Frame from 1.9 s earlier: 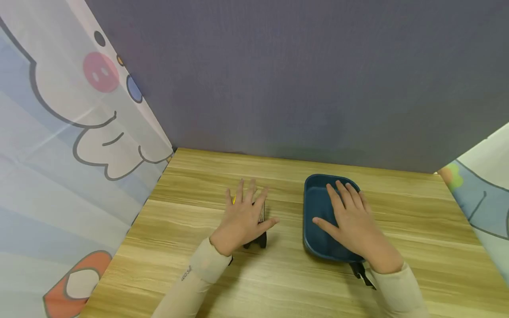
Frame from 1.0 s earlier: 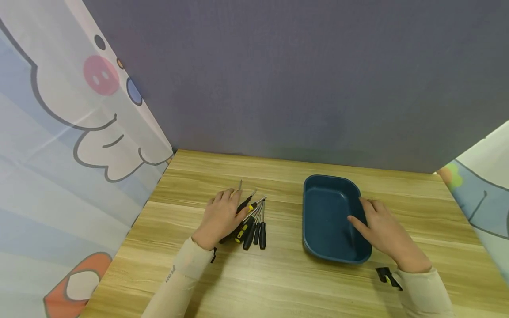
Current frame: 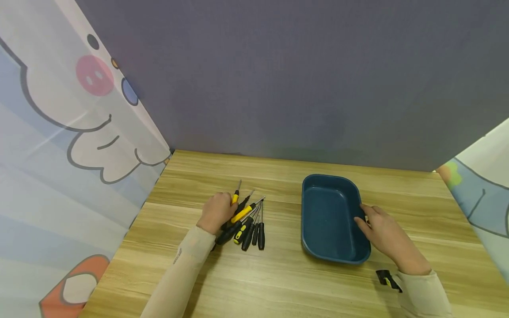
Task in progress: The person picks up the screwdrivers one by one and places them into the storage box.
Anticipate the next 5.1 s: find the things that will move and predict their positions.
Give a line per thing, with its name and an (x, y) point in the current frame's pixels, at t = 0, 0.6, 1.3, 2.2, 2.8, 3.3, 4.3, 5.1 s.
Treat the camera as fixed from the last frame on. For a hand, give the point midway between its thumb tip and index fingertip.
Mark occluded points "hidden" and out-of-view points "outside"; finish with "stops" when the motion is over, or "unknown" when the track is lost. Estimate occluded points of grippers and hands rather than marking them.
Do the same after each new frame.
yellow-handled screwdriver: (235, 198) (237, 195) (262, 196) (330, 201) (343, 212) (340, 229) (349, 225) (349, 225)
left hand: (230, 210) (232, 208) (259, 207) (330, 214) (348, 219) (349, 227) (325, 219) (272, 228)

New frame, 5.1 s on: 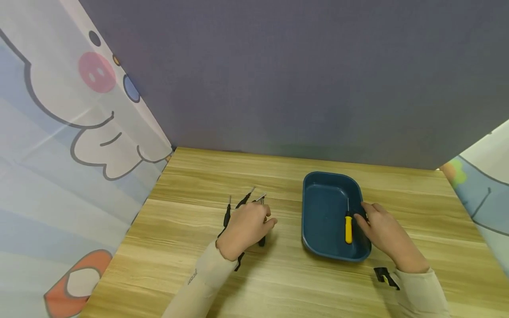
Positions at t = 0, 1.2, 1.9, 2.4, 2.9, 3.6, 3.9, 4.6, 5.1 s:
slim black screwdriver: (262, 238) (262, 238) (266, 231) (265, 222) (274, 215) (304, 202) (322, 199) (341, 217) (342, 228)
left hand: (273, 226) (262, 234) (262, 234) (262, 230) (271, 221) (303, 212) (323, 213) (347, 217) (348, 228)

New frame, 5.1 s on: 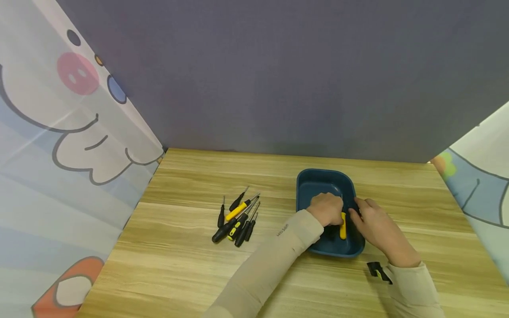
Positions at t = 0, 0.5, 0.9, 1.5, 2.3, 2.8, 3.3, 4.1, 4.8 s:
small black screwdriver: (221, 214) (221, 214) (221, 214) (221, 214) (221, 214) (221, 214) (222, 210) (221, 207) (250, 201)
left hand: (342, 225) (347, 222) (337, 223) (300, 226) (236, 217) (219, 220) (218, 223) (219, 220) (247, 214)

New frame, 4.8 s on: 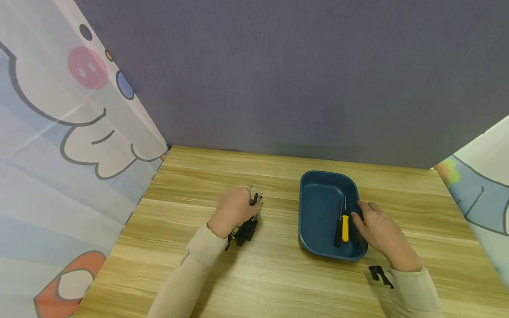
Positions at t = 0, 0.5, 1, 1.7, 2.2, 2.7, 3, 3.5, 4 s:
small black screwdriver: (254, 200) (286, 198) (317, 196) (343, 202) (344, 211) hidden hidden hidden (333, 222)
left hand: (251, 213) (282, 209) (317, 209) (345, 215) (348, 221) (345, 226) (346, 225) (349, 225) (322, 216)

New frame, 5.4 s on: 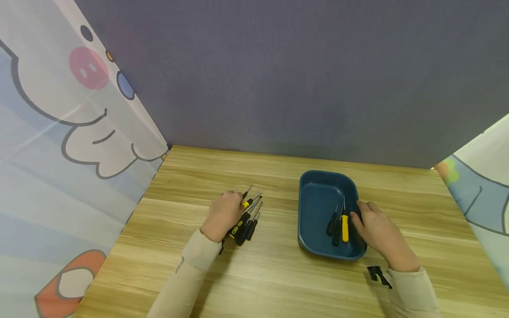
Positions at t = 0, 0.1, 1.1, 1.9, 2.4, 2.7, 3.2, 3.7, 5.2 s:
yellow-handled screwdriver: (246, 205) (246, 205) (246, 204) (261, 204) (285, 199) (310, 198) (334, 199) (332, 209) (329, 217)
left hand: (240, 211) (239, 211) (239, 214) (258, 216) (284, 210) (310, 207) (337, 207) (339, 214) (327, 222)

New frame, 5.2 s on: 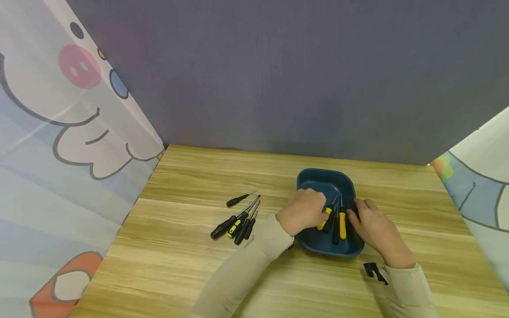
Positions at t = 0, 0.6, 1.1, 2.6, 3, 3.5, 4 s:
large black screwdriver: hidden (222, 229) (222, 229) (231, 220) (232, 218) (235, 212) (265, 201)
left hand: (324, 221) (291, 226) (258, 229) (224, 229) (225, 229) (232, 224) (263, 211)

